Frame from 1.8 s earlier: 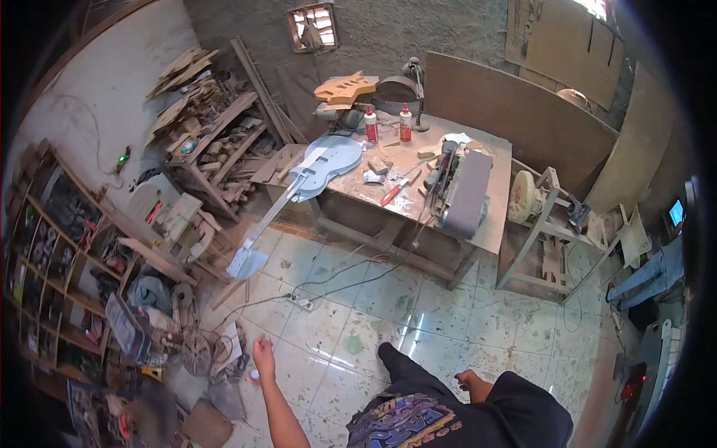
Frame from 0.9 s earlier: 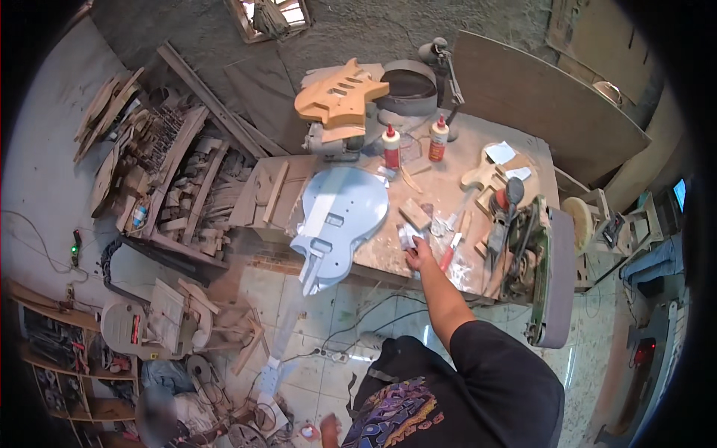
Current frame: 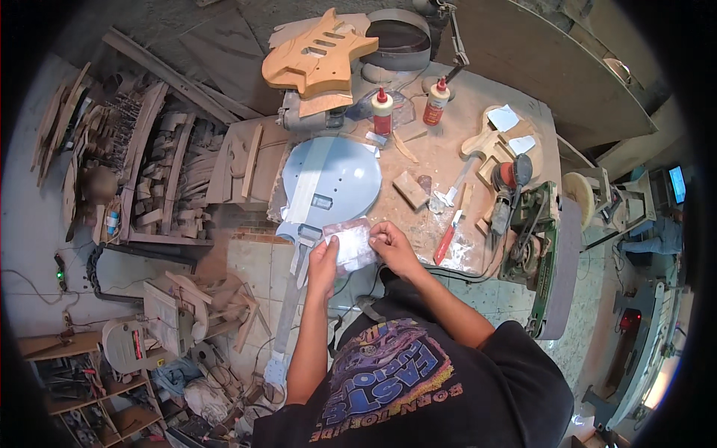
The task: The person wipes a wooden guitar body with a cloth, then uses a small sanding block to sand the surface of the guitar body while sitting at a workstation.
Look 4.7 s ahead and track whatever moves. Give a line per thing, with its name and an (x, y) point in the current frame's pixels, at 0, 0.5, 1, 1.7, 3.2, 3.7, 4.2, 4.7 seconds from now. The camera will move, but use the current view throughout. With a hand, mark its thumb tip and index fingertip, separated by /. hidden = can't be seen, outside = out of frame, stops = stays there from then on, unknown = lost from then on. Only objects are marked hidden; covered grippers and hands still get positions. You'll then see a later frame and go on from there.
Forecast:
orange wooden guitar body: (317, 58) (317, 58) (317, 58) (317, 58) (317, 65) (319, 59) (322, 56) (242, 114)
worn red-and-white sandpaper sheet: (351, 245) (398, 178) (365, 186) (621, 180) (277, 265) (277, 299) (282, 313) (259, 336)
left hand: (338, 239)/(346, 236) (295, 229)/(308, 226) (297, 194)/(335, 182) (276, 186)/(323, 163) (267, 261)/(265, 253) (265, 302)/(264, 296) (269, 318)/(268, 309) (253, 353)/(252, 336)
right hand: (369, 242)/(369, 234) (409, 195)/(409, 192) (465, 189)/(465, 179) (537, 152)/(536, 139) (342, 65)/(345, 74) (342, 58)/(342, 65) (348, 56)/(338, 60) (324, 118)/(301, 102)

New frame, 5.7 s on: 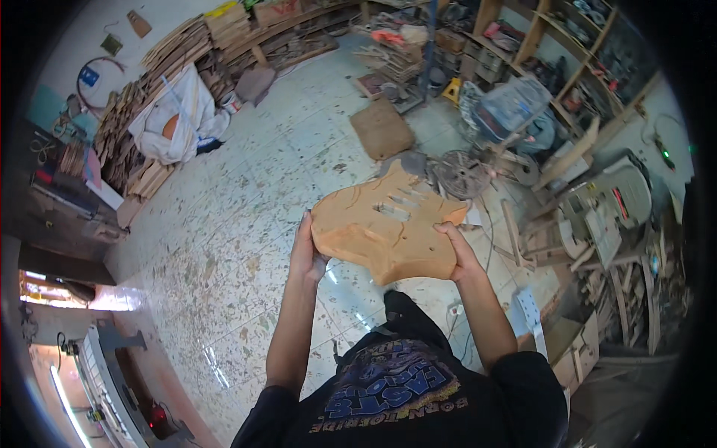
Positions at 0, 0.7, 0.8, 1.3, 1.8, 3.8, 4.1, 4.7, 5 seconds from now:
orange wooden guitar body: (389, 227) (242, 101) (239, 90) (248, 41) (269, 11) outside outside outside outside
worn red-and-white sandpaper sheet: hidden (217, 148) (217, 134) (232, 69) (246, 21) hidden hidden hidden hidden
left hand: (311, 215)/(322, 208) (235, 148)/(225, 151) (235, 134)/(226, 136) (240, 72)/(238, 71) (243, 25)/(246, 22) outside outside outside outside
right hand: (437, 224)/(418, 223) (280, 112)/(278, 120) (272, 102)/(272, 109) (273, 53)/(271, 58) (290, 19)/(288, 24) outside outside outside outside

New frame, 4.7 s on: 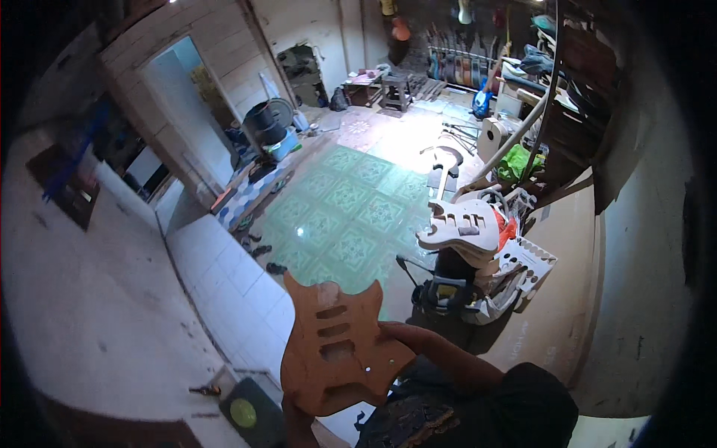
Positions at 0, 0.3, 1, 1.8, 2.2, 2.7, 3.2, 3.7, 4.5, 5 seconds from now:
orange wooden guitar body: (338, 347) (329, 259) (319, 145) (327, 101) (336, 84) (343, 76) (344, 80) stops
black cloth: hidden hidden hidden (394, 75) (394, 75) (394, 75) (395, 79) (392, 79) (351, 76) (351, 76)
rolled reddish sandpaper: hidden hidden hidden (371, 76) (371, 76) (371, 76) (371, 76) (371, 76) (366, 70) (360, 66)
left hand: (290, 389)/(298, 372) (289, 290)/(297, 282) (296, 153)/(301, 157) (317, 101)/(317, 107) (327, 83)/(329, 87) (335, 73)/(336, 78) (338, 74)/(337, 81) (342, 74)/(342, 80) stops
right hand: (376, 334)/(360, 331) (356, 248)/(351, 254) (363, 149)/(360, 157) (363, 94)/(364, 98) (398, 118)/(398, 120) (393, 90)/(398, 90) (394, 82)/(398, 78) (390, 82)/(392, 82) (372, 80)/(376, 78) (367, 83)/(367, 83)

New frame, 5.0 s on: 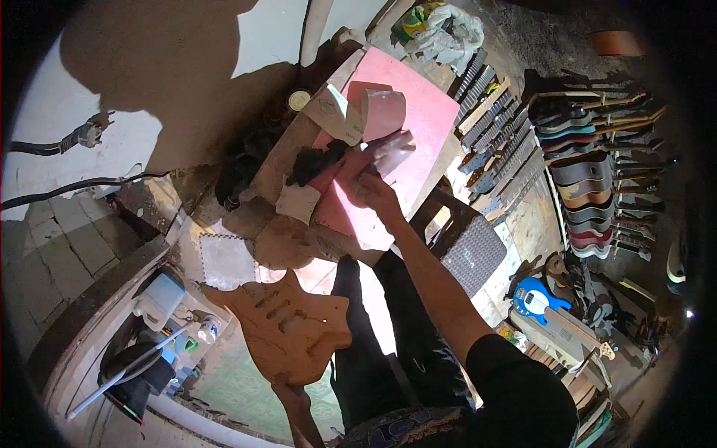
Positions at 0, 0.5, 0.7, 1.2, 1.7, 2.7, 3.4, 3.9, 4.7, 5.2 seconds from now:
orange wooden guitar body: (287, 327) (288, 324) (295, 320) (311, 321) (318, 321) (356, 325) (359, 307) stops
dark plastic stool: (459, 239) (461, 241) (464, 243) (425, 241) (425, 241) (425, 241) (425, 241) (425, 241) (425, 241) hidden
large curled sandpaper sheet: (358, 113) (358, 113) (358, 113) (358, 113) (361, 108) (480, 138) (487, 139) stops
rolled reddish sandpaper: (388, 153) (383, 149) (383, 149) (383, 149) (368, 149) (502, 106) (457, 123) stops
small tan sandpaper strip: hidden (385, 192) (385, 192) (385, 192) (385, 192) (385, 192) (455, 140) hidden hidden hidden
small tan sandpaper strip: (380, 224) (380, 224) (380, 224) (380, 224) (380, 224) (380, 224) (380, 224) (380, 224) (307, 187) (292, 207)
left hand: (282, 372)/(276, 357) (290, 377)/(281, 365) (298, 376)/(291, 363) (333, 380)/(320, 366) (351, 371)/(336, 355) (387, 381)/(363, 370) (392, 363)/(362, 353) (383, 358)/(372, 347) (386, 355)/(377, 347) (389, 355)/(391, 353)
right hand: (367, 193)/(370, 179) (446, 251)/(445, 244) (452, 256)/(449, 249) (390, 167)/(377, 131) (370, 144)/(358, 131) (500, 117)/(507, 117) (437, 121)/(437, 117) (390, 157)/(388, 144) (305, 187)/(298, 177) (280, 201)/(268, 196)

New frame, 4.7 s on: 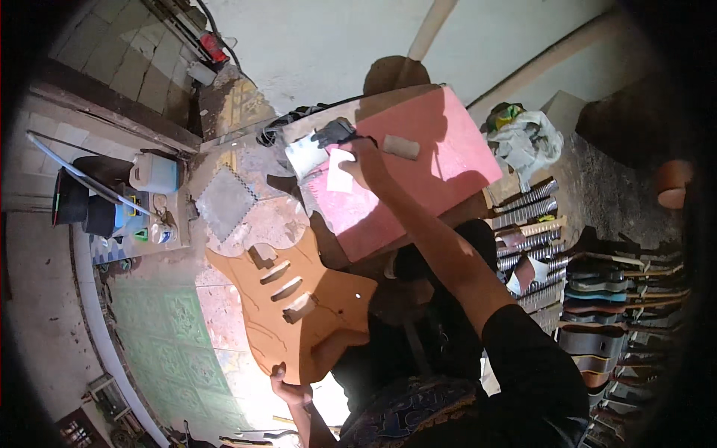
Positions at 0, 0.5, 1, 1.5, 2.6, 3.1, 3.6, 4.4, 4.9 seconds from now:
orange wooden guitar body: (298, 307) (298, 310) (295, 306) (298, 303) (301, 306) (301, 304) (309, 303) (302, 296) (321, 301)
black cloth: (336, 132) (336, 132) (311, 136) (302, 164) (395, 151) (546, 233) (499, 285) (499, 285) hidden
small pale sanding block: (400, 147) (400, 147) (400, 147) (400, 147) (392, 176) hidden hidden hidden hidden
small tan sandpaper strip: (341, 170) (318, 187) (325, 161) (316, 177) hidden hidden hidden hidden hidden
pale square sandpaper scrap: (305, 155) (305, 155) (305, 155) (295, 156) (377, 159) (532, 234) hidden hidden hidden
left hand: (278, 372)/(279, 359) (283, 378)/(287, 380) (285, 374)/(284, 376) (281, 373)/(282, 378) (297, 392)/(264, 365) (274, 375)/(269, 359) (290, 378)/(272, 367) (246, 350)/(243, 325) (260, 363)/(251, 331)
right hand: (340, 171)/(341, 159) (313, 174)/(308, 163) (321, 143)/(324, 132) (316, 164)/(309, 154) (408, 156)/(413, 145) (539, 242)/(540, 239) (347, 169)/(347, 151) (508, 260)/(506, 259) (478, 282)/(483, 282)

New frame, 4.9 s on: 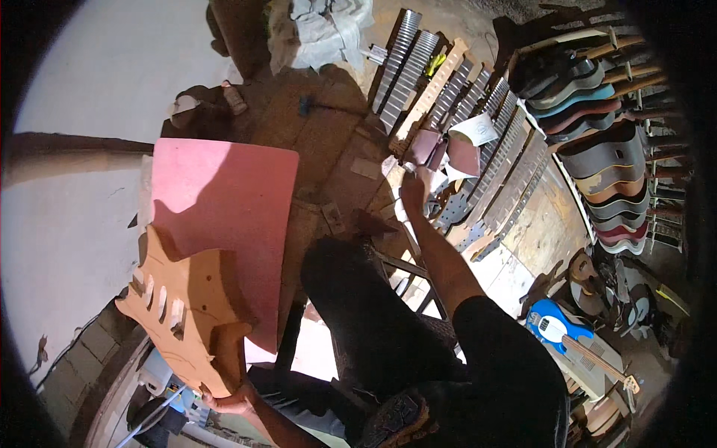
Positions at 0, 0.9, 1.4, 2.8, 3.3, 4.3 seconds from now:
orange wooden guitar body: (186, 316) (193, 293) (201, 284) (188, 307) stops
worn red-and-white sandpaper sheet: hidden hidden hidden (246, 410) (255, 410) (253, 396)
small pale sanding block: hidden hidden hidden (201, 285) (208, 347) (208, 347)
left hand: (212, 395)/(195, 373) (234, 378)/(240, 363) (244, 341)/(252, 337) (258, 420)/(230, 406) (263, 421)/(239, 410) (248, 399)/(245, 396)
right hand: (406, 173)/(414, 169) (337, 222)/(341, 205) (354, 199)/(361, 180) (225, 248)/(201, 257) (246, 414)/(239, 405) (247, 397)/(240, 388)

